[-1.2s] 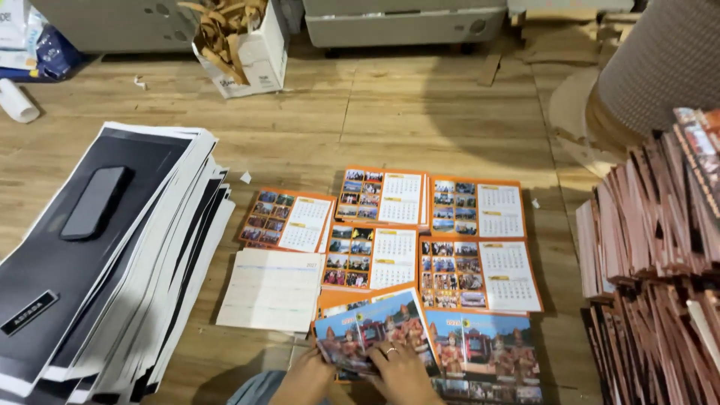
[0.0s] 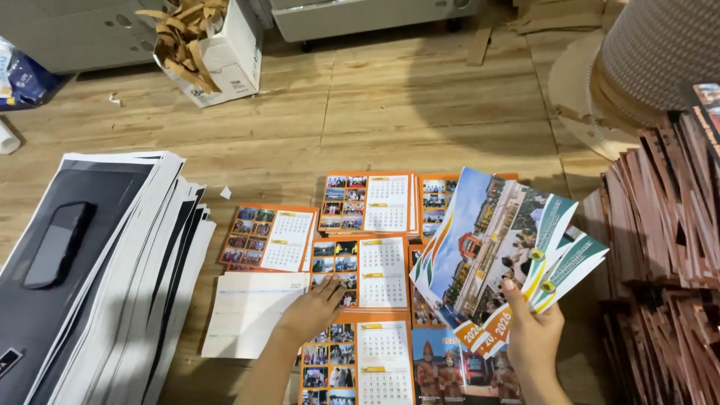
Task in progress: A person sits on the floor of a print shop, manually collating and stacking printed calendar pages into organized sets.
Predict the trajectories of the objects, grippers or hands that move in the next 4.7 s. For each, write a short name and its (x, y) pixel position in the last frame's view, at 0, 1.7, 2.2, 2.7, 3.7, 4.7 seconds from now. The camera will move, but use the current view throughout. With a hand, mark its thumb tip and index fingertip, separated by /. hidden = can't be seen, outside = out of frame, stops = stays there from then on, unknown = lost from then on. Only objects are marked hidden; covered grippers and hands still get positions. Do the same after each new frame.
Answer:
bunch of collated calendar pages: (501, 253) hidden (409, 279) (403, 297) (406, 301) (385, 304)
orange calendar page with photos: (366, 204) (367, 200) (328, 181) hidden hidden hidden
orange calendar page with photos: (268, 237) (268, 237) (268, 237) (268, 237) (272, 235) (348, 334)
left hand: (335, 310)/(343, 285) (360, 232)/(356, 214) (307, 213)/(307, 204) (383, 331)/(378, 338) (292, 261)/(296, 264) (331, 338)/(301, 321)

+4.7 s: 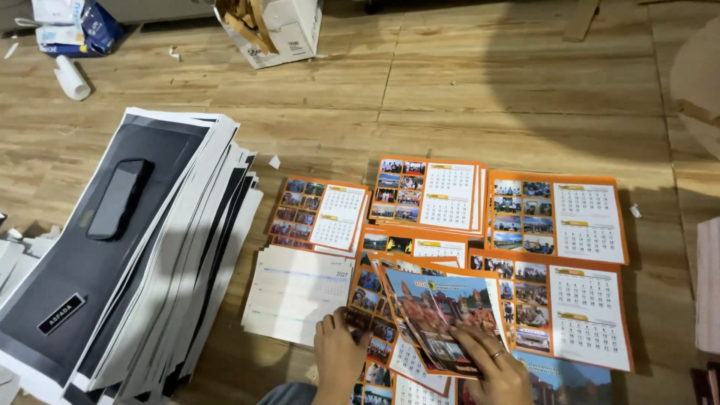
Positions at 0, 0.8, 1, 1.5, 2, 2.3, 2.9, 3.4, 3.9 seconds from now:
bunch of collated calendar pages: (439, 315) (424, 327) (414, 331) (418, 318) (575, 265) (551, 283) (421, 327) (413, 356) (439, 343)
white year planner sheet: (297, 295) (297, 295) (297, 295) (297, 295) (294, 280) (309, 293) hidden hidden hidden
left hand: (371, 335)/(342, 311) (358, 372)/(346, 357) (347, 346)/(347, 347) (267, 353)/(280, 326) (266, 322)/(271, 321) (294, 341)/(294, 334) (378, 361)/(378, 371) (340, 326)/(350, 332) (365, 354)/(359, 354)
right hand: (485, 369)/(456, 330) (419, 379)/(414, 339) (407, 381)/(407, 338) (441, 363)/(421, 332) (559, 342)/(601, 338) (542, 347)/(582, 331) (447, 388)/(423, 351) outside/(403, 367) (500, 356)/(528, 316)

